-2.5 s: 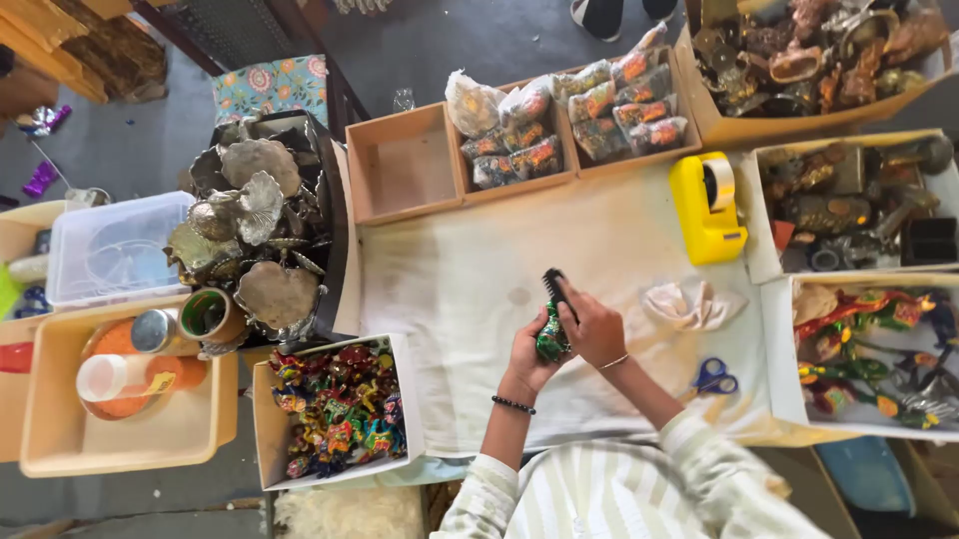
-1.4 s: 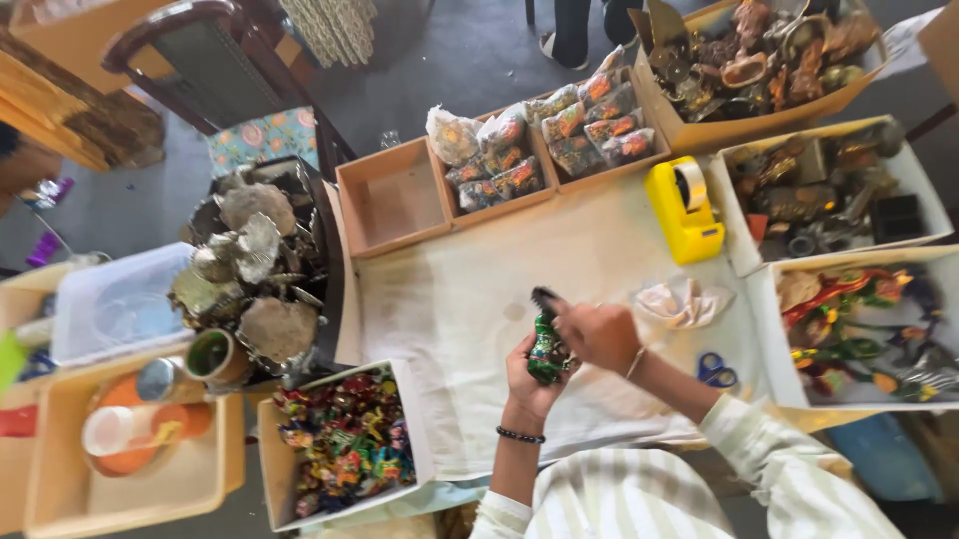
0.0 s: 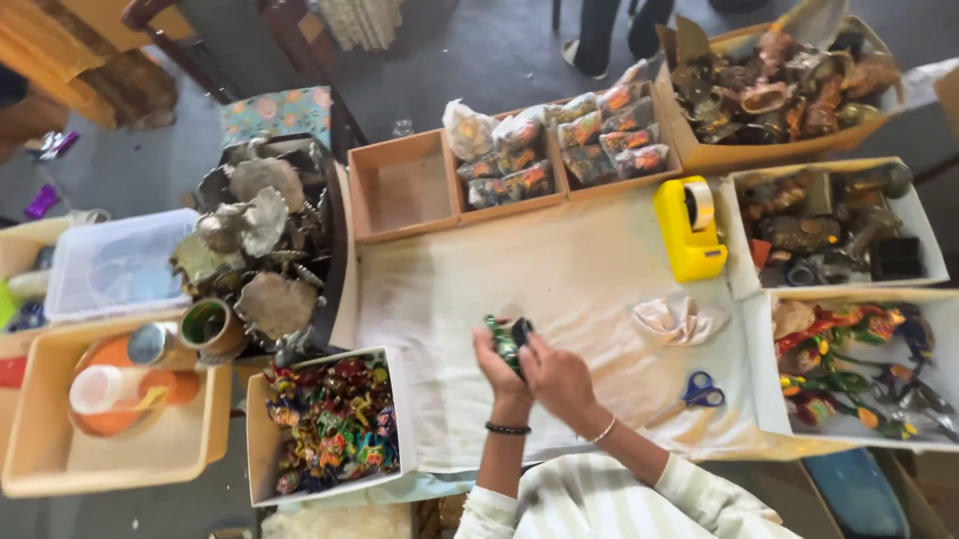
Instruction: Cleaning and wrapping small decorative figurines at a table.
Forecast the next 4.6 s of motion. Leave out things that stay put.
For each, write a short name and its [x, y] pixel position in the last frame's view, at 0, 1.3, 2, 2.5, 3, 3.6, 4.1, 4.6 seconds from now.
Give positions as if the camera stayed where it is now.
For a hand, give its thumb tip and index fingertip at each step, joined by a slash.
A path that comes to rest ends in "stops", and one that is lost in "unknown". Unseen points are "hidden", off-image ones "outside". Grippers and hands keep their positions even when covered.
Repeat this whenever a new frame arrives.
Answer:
small green painted animal figurine: [505, 341] [525, 353] [516, 335] [550, 347] [509, 334] [517, 324] [537, 327] [521, 330]
small black cleaning brush: [521, 332] [534, 323] [538, 346] [559, 308] [522, 332] [528, 322] [543, 315] [540, 353]
left hand: [479, 328]/[506, 318] [526, 321]/[549, 318] [504, 302]/[527, 290] [529, 315]/[549, 306] [503, 304]/[527, 293] [495, 312]/[528, 305] [514, 306]/[534, 307] [489, 311]/[505, 308]
right hand: [524, 344]/[528, 340] [545, 341]/[541, 330] [543, 366]/[547, 346] [568, 333]/[564, 341] [530, 345]/[524, 329] [531, 344]/[526, 318] [546, 341]/[545, 317] [553, 377]/[545, 351]

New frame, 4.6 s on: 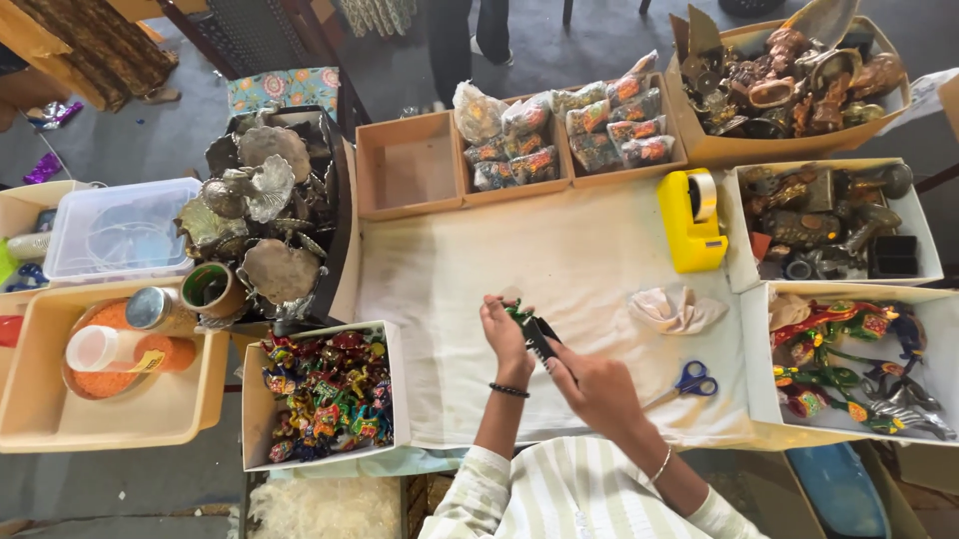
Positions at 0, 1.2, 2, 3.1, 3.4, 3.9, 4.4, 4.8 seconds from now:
small green painted animal figurine: [520, 317] [517, 327] [536, 339] [534, 315] [532, 280] [537, 286] [522, 286] [532, 292]
small black cleaning brush: [539, 338] [531, 323] [546, 304] [549, 292] [547, 311] [524, 288] [532, 275] [542, 298]
left hand: [489, 298]/[505, 296] [504, 317]/[523, 307] [510, 311]/[531, 298] [515, 285]/[530, 273] [532, 283]/[522, 269] [516, 287]/[520, 278] [520, 286]/[507, 255] [521, 294]/[520, 281]
right hand: [551, 362]/[545, 337] [537, 343]/[540, 336] [544, 336]/[548, 325] [545, 308]/[546, 289] [551, 298]/[541, 312] [527, 308]/[524, 286] [529, 292]/[530, 277] [539, 316]/[541, 293]

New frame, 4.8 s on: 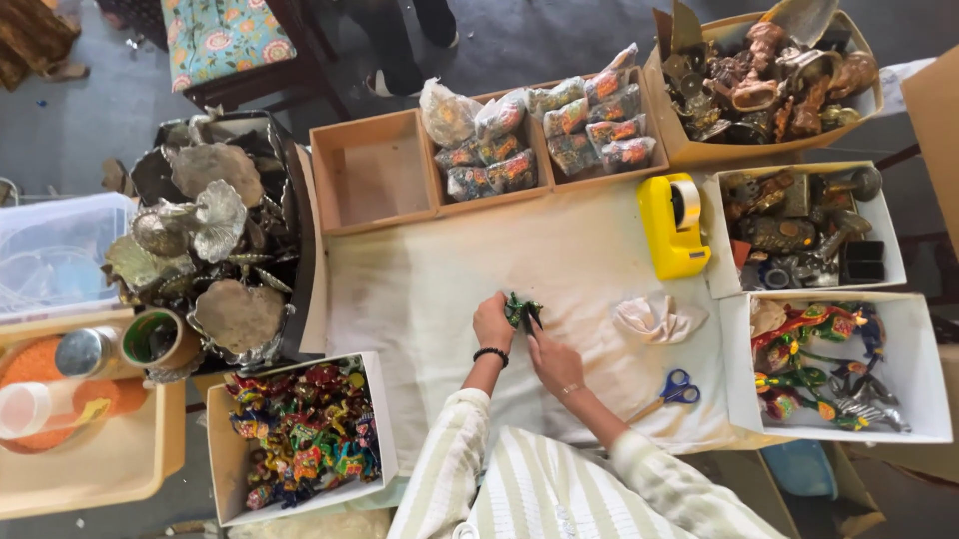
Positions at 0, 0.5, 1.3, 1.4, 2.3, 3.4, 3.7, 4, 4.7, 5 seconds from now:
small green painted animal figurine: [518, 311] [522, 318] [531, 354] [530, 355] [526, 325] [518, 343] [523, 334] stops
small black cleaning brush: [530, 319] [532, 308] [529, 332] [525, 332] [533, 322] [528, 326] [524, 323] [512, 340] stops
left hand: [507, 314]/[505, 300] [509, 310]/[512, 306] [520, 373]/[522, 337] [518, 372]/[521, 340] [527, 345]/[514, 326] [516, 351]/[499, 318] [515, 354]/[492, 316] [507, 347]/[493, 316] [506, 344]/[503, 314] [506, 342]/[502, 308]
right hand: [528, 339]/[529, 313] [530, 330]/[530, 304] [538, 347]/[539, 339] [533, 345]/[534, 335] [539, 349]/[534, 314] [531, 348]/[517, 322] [531, 349]/[519, 319] [526, 354]/[514, 328] [526, 352]/[518, 322] [527, 351]/[519, 321]

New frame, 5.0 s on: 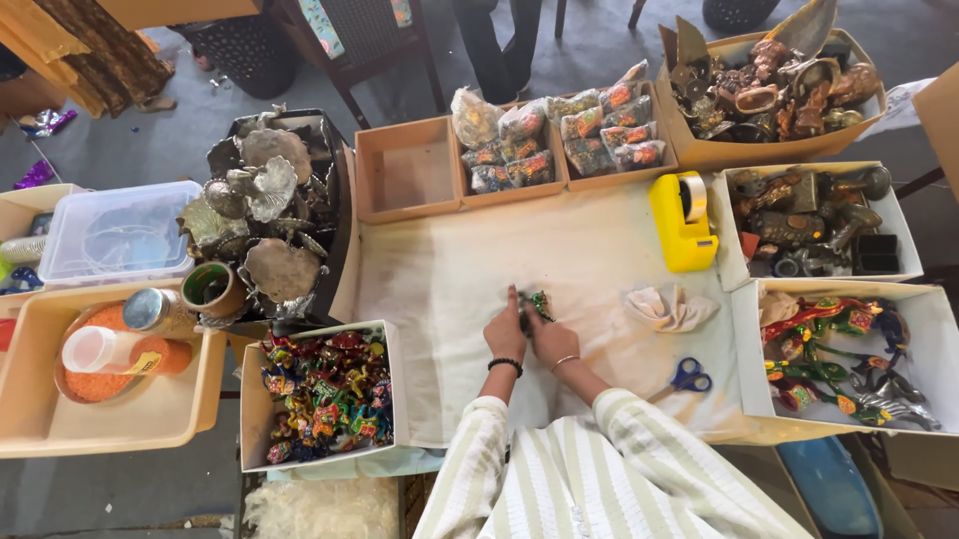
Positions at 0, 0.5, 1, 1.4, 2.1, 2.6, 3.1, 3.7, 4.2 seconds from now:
small black cleaning brush: [524, 316] [562, 301] [536, 307] [537, 306] [544, 305] [579, 270] [592, 340] [559, 331] [549, 328]
left hand: [515, 316]/[511, 283] [516, 310]/[520, 307] [525, 325]/[524, 325] [522, 322]/[521, 323] [524, 320]/[523, 323] [527, 320]/[525, 323] [525, 318]/[527, 323] [548, 338]/[521, 344] [526, 330]/[513, 287]
right hand: [535, 328]/[529, 299] [554, 318]/[568, 289] [538, 330]/[536, 303] [540, 330]/[532, 306] [549, 328]/[538, 308] [569, 292]/[582, 266] [581, 359]/[595, 332] [567, 357]/[562, 331] [547, 346]/[553, 324]

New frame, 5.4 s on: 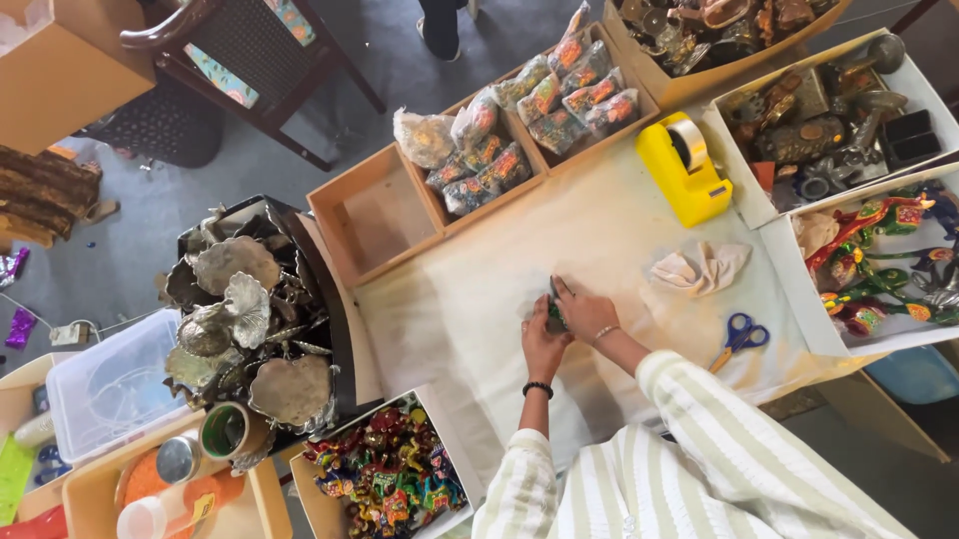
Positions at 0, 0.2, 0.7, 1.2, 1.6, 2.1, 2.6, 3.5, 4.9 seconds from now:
small black cleaning brush: [557, 290] [566, 312] [554, 306] [565, 315] [568, 317] [572, 320] [571, 320] [573, 324] [561, 310]
right hand: [556, 297]/[555, 267] [574, 332]/[569, 300] [556, 317]/[546, 286] [573, 333]/[563, 299] [574, 336]/[566, 301] [579, 340]/[570, 307] [581, 342]/[570, 309] [585, 347]/[573, 317] [572, 328]/[557, 293]

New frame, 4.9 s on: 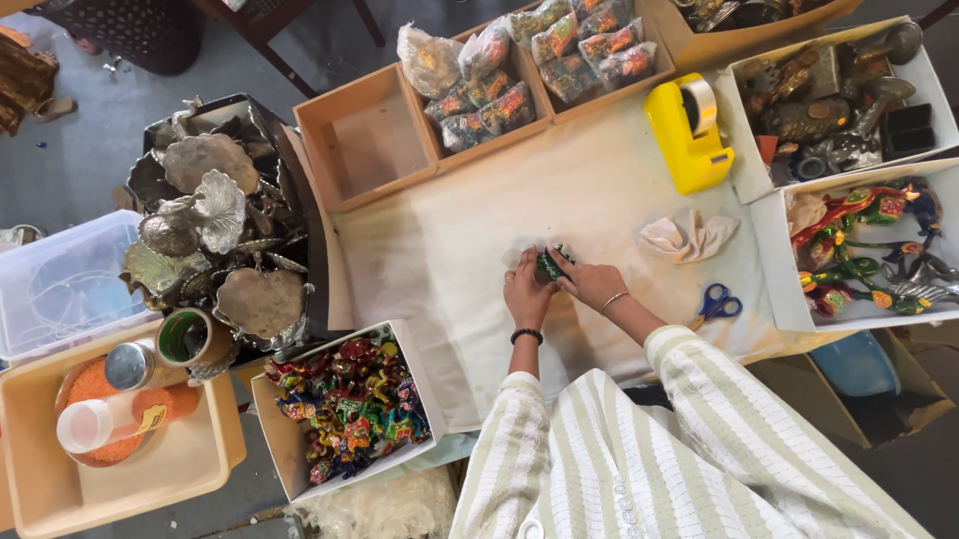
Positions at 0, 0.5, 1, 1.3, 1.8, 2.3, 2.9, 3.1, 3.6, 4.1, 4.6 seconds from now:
small black cleaning brush: [550, 264] [553, 268] [547, 262] [549, 265] [549, 267] [555, 278] [587, 288] [611, 295] [612, 276] [539, 290] [546, 278]
left hand: [561, 288]/[534, 246] [560, 288]/[533, 246] [560, 289]/[532, 247] [560, 289]/[533, 249] [561, 288]/[534, 249] [557, 290]/[531, 249] [568, 287]/[533, 257] [567, 289]/[536, 262] [553, 294]/[540, 271] [546, 293]/[533, 274] [539, 292]/[522, 274]
right hand: [558, 283]/[549, 245] [561, 288]/[551, 255] [554, 280]/[544, 245] [556, 285]/[544, 250] [558, 287]/[544, 253] [561, 295]/[548, 265] [593, 305]/[585, 271] [609, 313]/[610, 279] [605, 285]/[612, 256] [563, 295]/[547, 271] [555, 288]/[541, 267]

